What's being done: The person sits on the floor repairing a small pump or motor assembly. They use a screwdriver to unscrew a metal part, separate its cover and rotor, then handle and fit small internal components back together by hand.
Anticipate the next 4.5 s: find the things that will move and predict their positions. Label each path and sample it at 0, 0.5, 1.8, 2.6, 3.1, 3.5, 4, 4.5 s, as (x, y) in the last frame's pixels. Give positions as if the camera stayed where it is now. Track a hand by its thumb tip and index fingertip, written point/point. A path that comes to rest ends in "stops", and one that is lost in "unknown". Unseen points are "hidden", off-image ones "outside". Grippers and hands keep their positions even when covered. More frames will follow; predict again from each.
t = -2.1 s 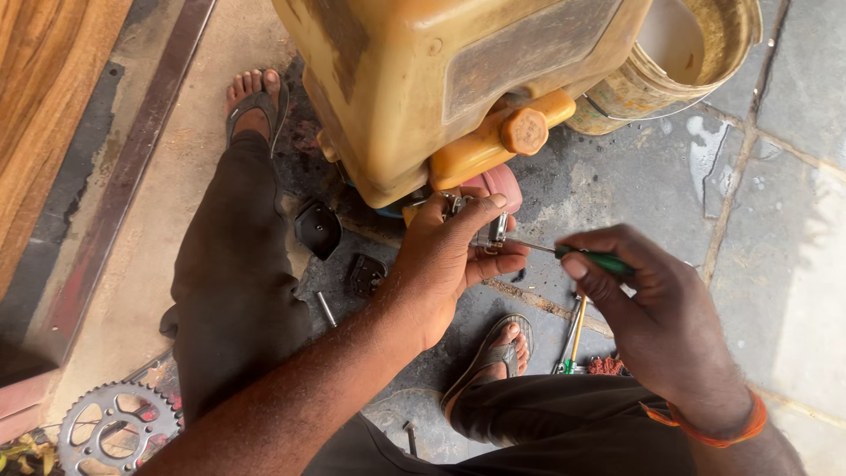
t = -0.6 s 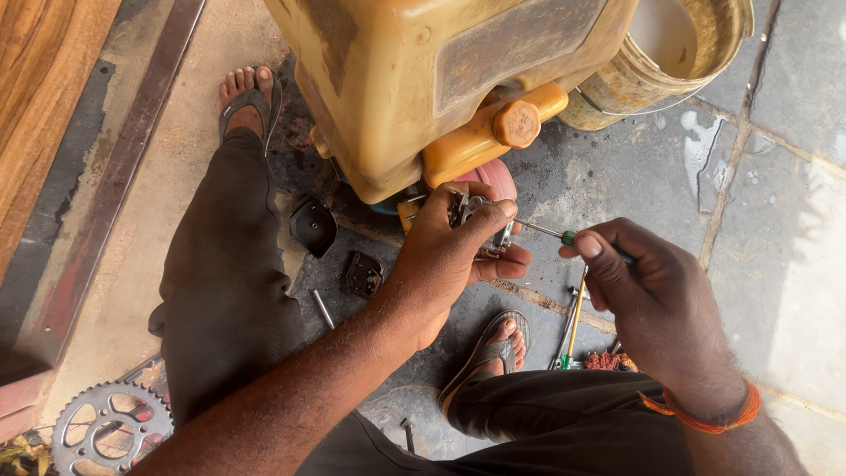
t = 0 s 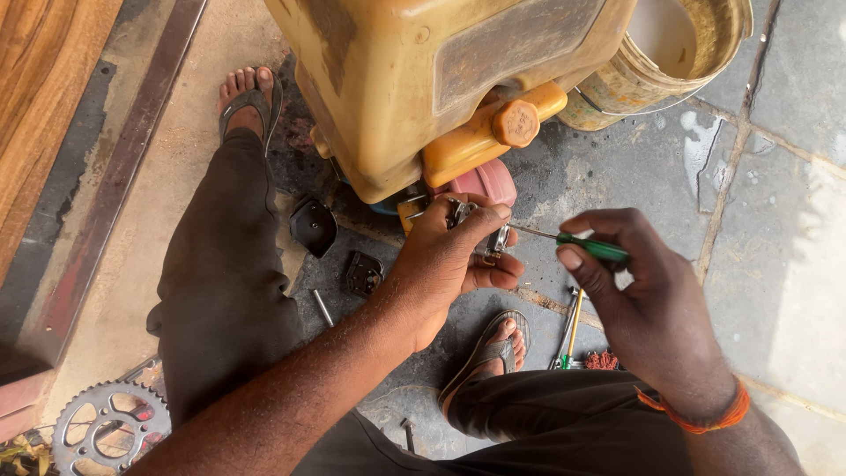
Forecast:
left hand: (498, 209)/(492, 211) (494, 207)/(486, 208) (496, 203)/(488, 208) (495, 209)/(487, 210) (499, 209)/(487, 208) (499, 209)/(478, 195) (504, 208)/(485, 191) (508, 217)/(491, 213)
right hand: (567, 261)/(579, 234) (556, 258)/(568, 233) (567, 256)/(581, 230) (578, 252)/(568, 251) (580, 250)/(570, 250) (559, 252)/(553, 236) (587, 237)/(550, 243) (568, 260)/(592, 234)

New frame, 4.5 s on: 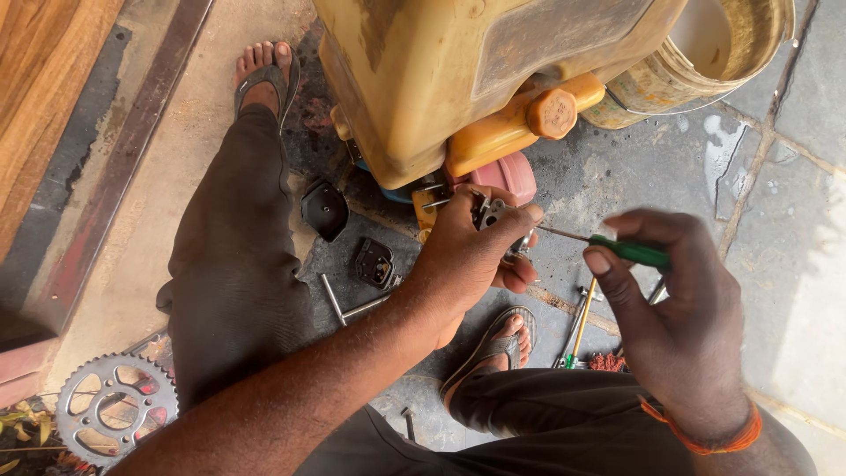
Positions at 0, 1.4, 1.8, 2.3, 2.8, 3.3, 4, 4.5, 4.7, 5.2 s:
green-handled screwdriver: (601, 243) (591, 252) (590, 257) (598, 253) (602, 253) (603, 258) (634, 249) (619, 246) (611, 250) (605, 252)
small metal carburetor assembly: (501, 221) (500, 235) (498, 236) (505, 240) (510, 242) (509, 243) (508, 234) stops
left hand: (536, 213)/(515, 207) (525, 219)/(515, 222) (524, 220)/(513, 223) (533, 223)/(517, 225) (534, 228)/(521, 230) (533, 225)/(524, 231) (523, 204)/(521, 220) (531, 193)/(531, 196) (524, 210)/(527, 217) (526, 202)/(522, 218)
right hand: (599, 261)/(626, 236) (588, 267)/(598, 245) (583, 271)/(591, 247) (581, 284)/(615, 247) (602, 271)/(623, 235) (596, 272)/(613, 255) (635, 268)/(660, 244) (611, 249)/(633, 232) (611, 262)/(633, 247) (604, 266)/(625, 248)

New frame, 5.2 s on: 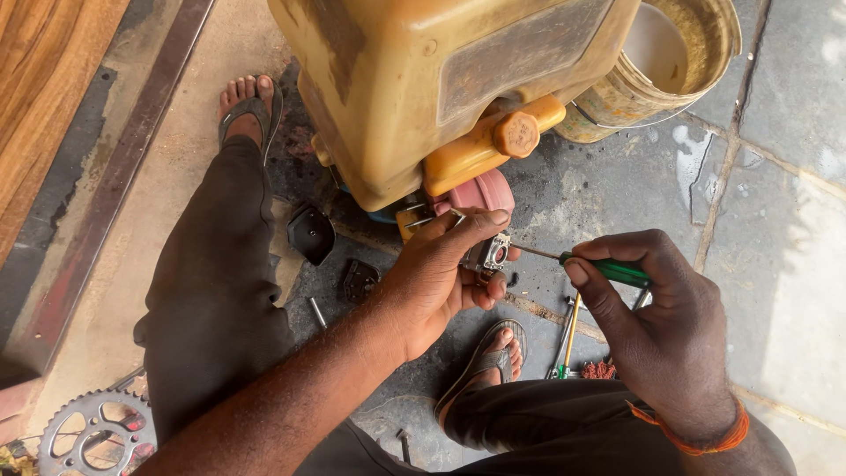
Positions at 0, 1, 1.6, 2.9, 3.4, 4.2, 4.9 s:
green-handled screwdriver: (575, 260) (558, 262) (559, 259) (554, 254) (553, 263) stops
left hand: (497, 217)/(497, 232) (496, 217)/(486, 225) stops
right hand: (575, 274)/(593, 255) (556, 275)/(566, 260) (546, 283)/(578, 239) (537, 288)/(558, 233) (565, 270)/(564, 263) (549, 275)/(552, 249) (559, 281)/(561, 252)

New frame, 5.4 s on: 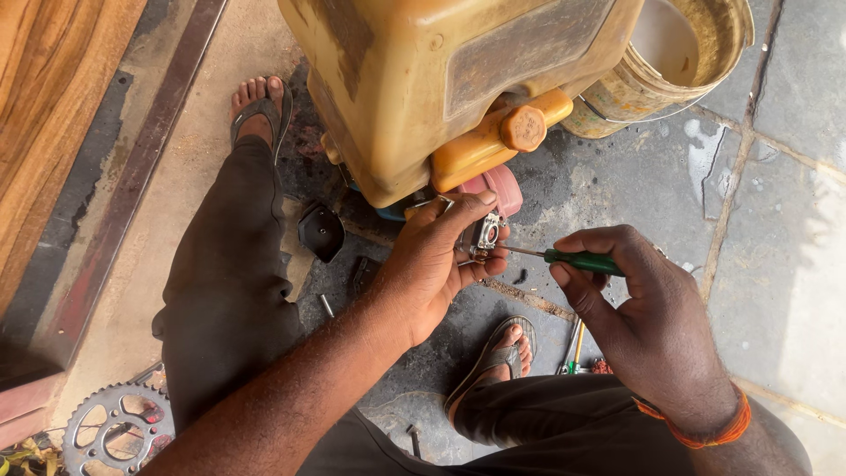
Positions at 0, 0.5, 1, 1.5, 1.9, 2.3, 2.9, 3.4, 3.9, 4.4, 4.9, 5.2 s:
left hand: (486, 197)/(487, 212) (485, 197)/(484, 205) (484, 200)/(481, 208) (489, 204)/(481, 214) (489, 205)/(482, 214) (491, 208)/(488, 216) (491, 207)/(481, 217) (492, 203)/(491, 215) (492, 203)/(486, 218) (493, 205)/(491, 215) (494, 208)/(489, 219) (505, 219)/(486, 218)
right hand: (559, 279)/(571, 251) (544, 278)/(559, 254) (536, 279)/(548, 257) (550, 283)/(559, 271) (550, 288)/(563, 262) (534, 293)/(555, 242) (540, 280)/(549, 265) (539, 290)/(566, 231) (553, 275)/(558, 261) (540, 291)/(568, 231) (551, 274)/(556, 261) (562, 280)/(567, 270)

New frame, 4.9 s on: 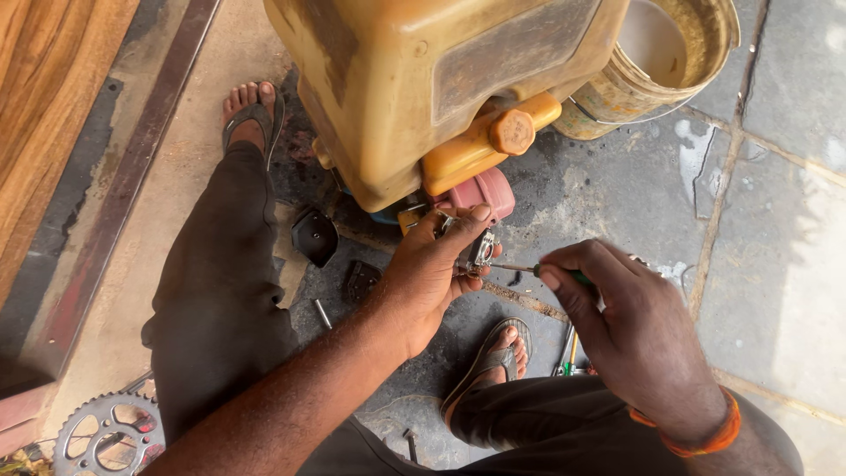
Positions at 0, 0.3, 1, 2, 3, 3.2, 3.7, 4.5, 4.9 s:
right hand: (542, 277)/(546, 263) (553, 283)/(559, 272) (545, 282)/(548, 267) (546, 287)/(539, 261) (532, 299)/(549, 244) (546, 295)/(540, 266) (549, 295)/(553, 269) (546, 283)/(561, 266) (548, 292)/(553, 268)

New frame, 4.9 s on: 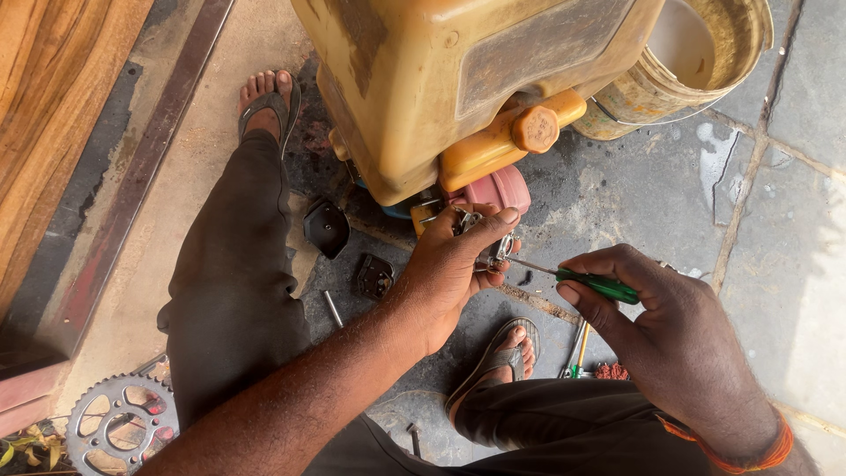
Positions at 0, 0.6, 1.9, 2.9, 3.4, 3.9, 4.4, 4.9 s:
green-handled screwdriver: (570, 275) (560, 276) (582, 260) (589, 254) (587, 253) (584, 257) (579, 259) (583, 285)
right hand: (565, 295)/(571, 270) (551, 286)/(567, 274) (572, 275)/(584, 250) (595, 266)/(601, 248) (590, 265)/(595, 247) (581, 275)/(597, 249) (579, 271)/(585, 257) (581, 310)/(584, 283)

